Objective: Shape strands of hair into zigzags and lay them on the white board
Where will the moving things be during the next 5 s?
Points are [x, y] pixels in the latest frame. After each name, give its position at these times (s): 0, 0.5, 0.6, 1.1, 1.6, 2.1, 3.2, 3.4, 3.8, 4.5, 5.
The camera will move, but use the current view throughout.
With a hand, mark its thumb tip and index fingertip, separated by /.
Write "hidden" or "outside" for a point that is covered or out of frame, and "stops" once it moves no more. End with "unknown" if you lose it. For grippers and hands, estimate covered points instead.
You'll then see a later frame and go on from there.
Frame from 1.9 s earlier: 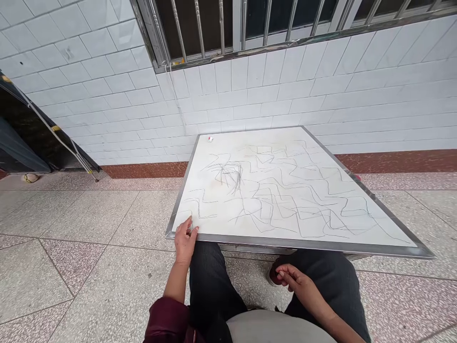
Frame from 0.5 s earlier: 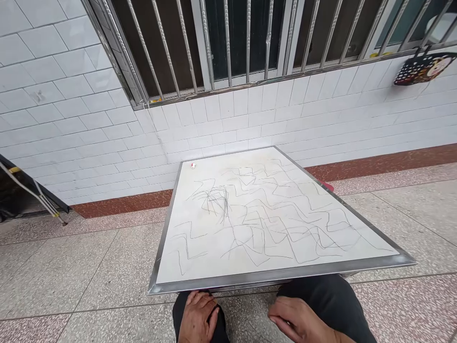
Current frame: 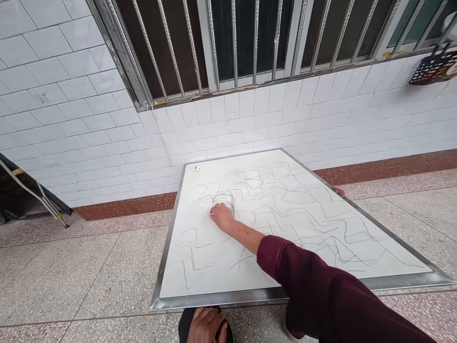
thin dark hair strand: hidden hidden [215, 209] [232, 201] [252, 258] [281, 299] [290, 334] [279, 339] outside outside outside
left hand: [221, 325]/[228, 316] [221, 324]/[229, 316] [221, 323]/[229, 317] [222, 320]/[230, 317] [215, 294]/[224, 284] [283, 322]/[266, 287] [288, 338]/[274, 311] [278, 333]/[261, 308] [269, 331]/[252, 301] [266, 333]/[255, 310] [262, 331]/[252, 313]
right hand: [211, 217]/[211, 215] [209, 218]/[210, 214] [211, 214]/[212, 210] [233, 192]/[229, 190] [276, 258]/[265, 251] [299, 312]/[280, 300] outside/[293, 327] outside/[283, 340] outside outside outside

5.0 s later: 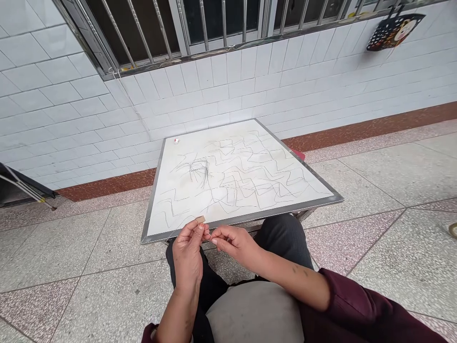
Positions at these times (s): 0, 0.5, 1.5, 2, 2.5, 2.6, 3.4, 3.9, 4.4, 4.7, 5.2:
thin dark hair strand: [210, 235] [209, 236] [210, 236] [214, 230] [218, 228] [219, 226] [221, 225] [223, 225] [224, 227] [222, 224] [216, 231]
left hand: [203, 224]/[200, 220] [205, 226]/[202, 220] [209, 228]/[208, 221] [213, 226]/[211, 220] [218, 227]/[218, 222] [219, 225]/[219, 221] [223, 226]/[220, 218] [224, 228]/[220, 219] [217, 229]/[215, 219] [208, 226]/[202, 217] [216, 231]/[213, 219]
right hand: [212, 240]/[212, 246] [213, 241]/[212, 247] [217, 242]/[215, 246] [220, 238]/[222, 241] [222, 242]/[218, 244] [223, 241]/[221, 242] [223, 235]/[225, 228] [227, 232]/[224, 231] [235, 218]/[234, 221] [241, 213]/[239, 213] [226, 220]/[221, 225]

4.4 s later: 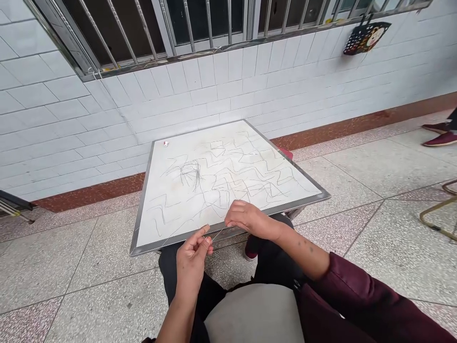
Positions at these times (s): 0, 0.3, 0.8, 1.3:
thin dark hair strand: [217, 234] [215, 231] [209, 240] [207, 238]
left hand: [210, 237]/[207, 226] [201, 235]/[194, 225] [208, 239]/[205, 227] [201, 240]/[197, 227]
right hand: [228, 224]/[227, 227] [233, 218]/[231, 218] [219, 227]/[214, 233] [213, 232]/[213, 233]

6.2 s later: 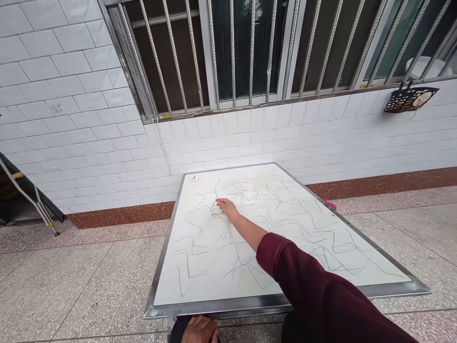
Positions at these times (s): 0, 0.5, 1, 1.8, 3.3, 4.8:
thin dark hair strand: hidden [227, 217] [239, 246] [249, 302] [251, 315] [260, 329]
right hand: [215, 205]/[217, 203] [224, 207]/[226, 206] [247, 260]/[244, 259] [275, 339]/[264, 338] [261, 320]/[257, 321] [260, 336]/[265, 313]

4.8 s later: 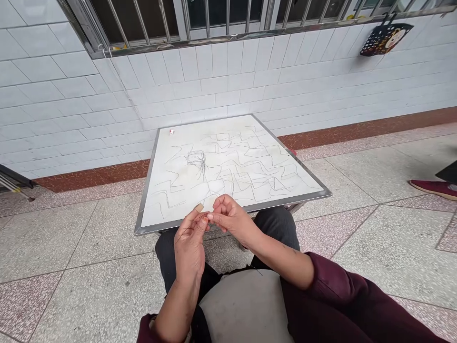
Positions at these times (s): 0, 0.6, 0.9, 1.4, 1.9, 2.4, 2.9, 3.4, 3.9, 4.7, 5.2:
thin dark hair strand: [209, 215] [199, 223] [202, 226] [204, 227] [203, 230] [206, 230] [212, 226] [213, 225] [214, 226] [217, 222] [219, 227]
left hand: [205, 218]/[200, 208] [191, 214]/[186, 207] [202, 218]/[196, 209] [202, 220]/[198, 212] [201, 219]/[197, 210] [203, 221]/[201, 210] [212, 223]/[210, 213] [214, 224]/[214, 215] [213, 224]/[211, 213] [217, 223]/[212, 210] [221, 228]/[213, 210]
right hand: [207, 216]/[214, 209] [203, 231]/[207, 235] [204, 231]/[207, 236] [207, 234]/[206, 238] [209, 234]/[205, 236] [211, 237]/[209, 240] [217, 238]/[218, 242] [217, 237]/[216, 244] [216, 233]/[217, 229] [221, 218]/[219, 218] [227, 219]/[224, 217]

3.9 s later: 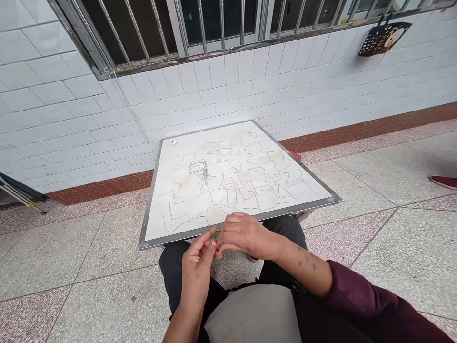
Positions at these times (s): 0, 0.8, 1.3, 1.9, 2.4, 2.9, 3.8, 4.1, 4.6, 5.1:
thin dark hair strand: [216, 242] [220, 238] [222, 243] [222, 246] [223, 247] [221, 250] [202, 248] [205, 235] [174, 235] [172, 230]
left hand: [216, 240]/[214, 228] [220, 240]/[215, 224] [223, 245]/[215, 224] [221, 249]/[213, 227] [222, 250]/[213, 226] [220, 251]/[212, 228] [203, 244]/[199, 235] [207, 231]/[201, 221] [176, 231]/[174, 227] [173, 230]/[171, 233]
right hand: [219, 250]/[220, 246] [224, 234]/[222, 233] [230, 235]/[227, 233] [230, 234]/[229, 236] [233, 235]/[235, 237] [235, 239]/[237, 240] [252, 265]/[253, 273] [260, 265]/[260, 272] [283, 255]/[278, 250] [262, 255]/[257, 251]

